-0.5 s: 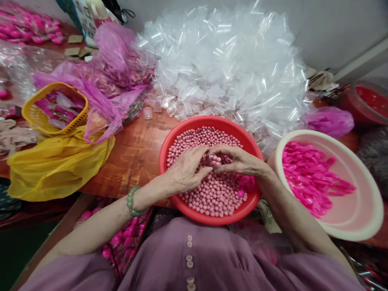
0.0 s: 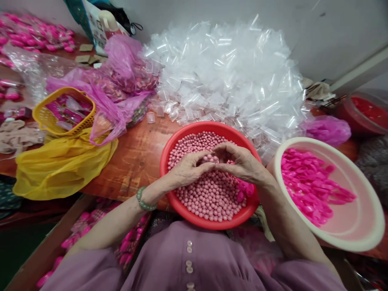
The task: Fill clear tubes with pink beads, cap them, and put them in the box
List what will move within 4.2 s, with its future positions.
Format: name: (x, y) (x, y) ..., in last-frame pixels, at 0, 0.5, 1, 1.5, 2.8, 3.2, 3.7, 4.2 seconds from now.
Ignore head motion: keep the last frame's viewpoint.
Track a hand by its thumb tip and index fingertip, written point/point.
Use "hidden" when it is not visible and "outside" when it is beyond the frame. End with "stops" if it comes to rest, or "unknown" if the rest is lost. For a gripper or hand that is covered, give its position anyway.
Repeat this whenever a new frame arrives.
clear plastic tube: (209, 159) (207, 162) (203, 162) (206, 162) (201, 164) (199, 164) (194, 163) (196, 161)
pink plastic cap: hidden hidden hidden hidden (236, 164) (214, 173) (210, 169) (208, 166)
right hand: (214, 166)/(209, 155) (208, 168)/(210, 162) (212, 172)/(209, 147) (210, 174)/(208, 156) (241, 161)/(235, 161) (221, 175)/(208, 173) (213, 173)/(215, 162) (207, 171)/(201, 162)

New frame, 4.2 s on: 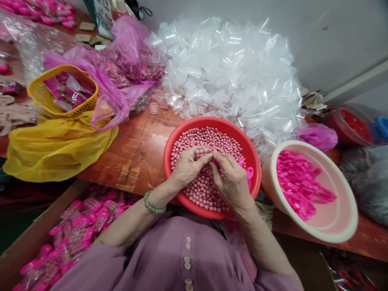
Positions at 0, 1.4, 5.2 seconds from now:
clear plastic tube: (202, 153) (206, 160) hidden
left hand: (218, 156)/(213, 153) (222, 164)/(219, 170) (215, 108)/(210, 105)
right hand: (212, 162)/(207, 154) (203, 172)/(208, 144) (225, 127)/(233, 112)

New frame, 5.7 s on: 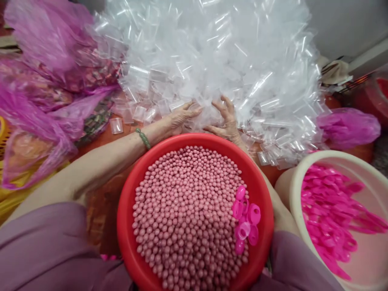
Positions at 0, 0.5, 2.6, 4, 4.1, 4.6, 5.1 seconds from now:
bunch of clear tubes: (207, 116) (223, 95) (201, 165) stops
bunch of clear tubes: hidden hidden hidden (222, 98) (233, 89) (204, 159) (206, 168)
left hand: (203, 106)/(203, 102) (224, 92)/(218, 86) (144, 129)/(143, 137) unknown
right hand: (202, 124)/(211, 101) (218, 117)/(229, 77) (230, 145)/(235, 120) (227, 109)/(235, 75) (236, 109)/(246, 64) (227, 177)/(198, 145) (234, 169)/(210, 142)

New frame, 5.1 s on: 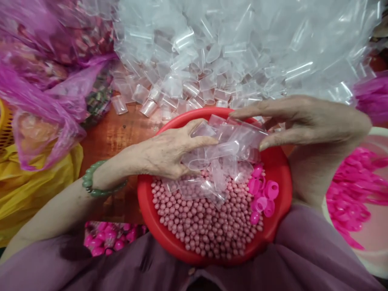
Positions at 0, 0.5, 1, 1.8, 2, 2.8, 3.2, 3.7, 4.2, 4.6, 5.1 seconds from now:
bunch of clear tubes: (226, 147) (231, 150) (217, 150) stops
clear plastic tube: hidden hidden hidden (199, 200) (206, 205) (192, 234) (206, 207) (219, 227) (215, 227) (203, 252) (198, 238)
left hand: (203, 173)/(223, 143) (208, 184)/(217, 146) (198, 204)/(209, 186) (199, 222)/(201, 205) (200, 214)/(206, 198) (205, 241)/(213, 220) (202, 214)/(215, 195) (216, 237)/(225, 206) (222, 236)/(222, 225) (216, 271)/(207, 250) (211, 258)/(205, 235)
right hand: (260, 147)/(232, 116) (294, 131)/(287, 93) (220, 213)/(221, 184) (214, 201)/(209, 195) (212, 213)/(207, 206) (236, 225)/(237, 215) (215, 208)/(214, 208) (215, 250)/(208, 222) (227, 253)/(221, 229) (246, 232)/(238, 213) (260, 211)/(255, 198)

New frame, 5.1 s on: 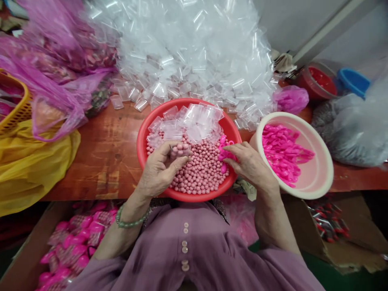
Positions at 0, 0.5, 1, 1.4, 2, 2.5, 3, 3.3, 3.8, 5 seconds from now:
clear plastic tube: (181, 150) (187, 156) (184, 165) (183, 162) (185, 160) (190, 157) (183, 163) (184, 163) (186, 161) (187, 159)
pink plastic cap: (226, 153) (220, 144) (193, 157) (204, 158) (222, 135) (199, 147) (187, 157) (188, 156) (191, 156) (193, 150)
left hand: (189, 158)/(185, 151) (197, 167)/(195, 152) (196, 177)/(198, 167) (195, 171)/(196, 163) (197, 163)/(193, 158) (200, 163)/(200, 157) (194, 166)/(196, 165) (198, 169)/(203, 164) (198, 162)/(195, 166) (199, 164)/(198, 156)
right hand: (223, 157)/(220, 152) (217, 153)/(217, 143) (197, 163)/(190, 154) (207, 162)/(201, 160) (223, 138)/(226, 129) (203, 154)/(198, 143) (197, 163)/(184, 155) (196, 163)/(185, 154) (198, 161)/(189, 152) (192, 156)/(191, 146)

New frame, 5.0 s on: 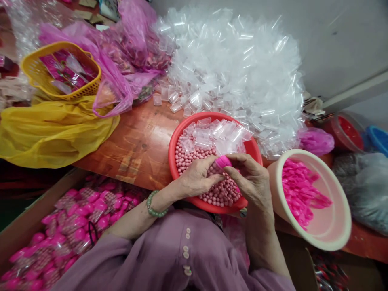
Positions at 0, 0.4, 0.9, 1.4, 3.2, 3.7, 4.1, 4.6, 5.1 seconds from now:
clear plastic tube: (215, 167) (214, 169) (216, 167) (216, 163) (207, 174) (178, 191) hidden hidden hidden
pink plastic cap: (223, 162) (222, 164) (222, 161) (224, 156) (216, 165) (185, 186) hidden hidden hidden
clear plastic tube: hidden hidden hidden hidden hidden hidden hidden (204, 141) (234, 168)
left hand: (226, 175)/(224, 168) (221, 178)/(220, 173) (224, 174)/(225, 170) (227, 171)/(231, 164) (215, 154)/(231, 173) unknown
right hand: (223, 167)/(224, 158) (223, 167)/(223, 163) (224, 165)/(225, 160) (226, 158)/(227, 155) (203, 180)/(215, 158) (187, 199)/(177, 183) (207, 154)/(204, 146) (201, 150)/(200, 133) (227, 176)/(229, 158)

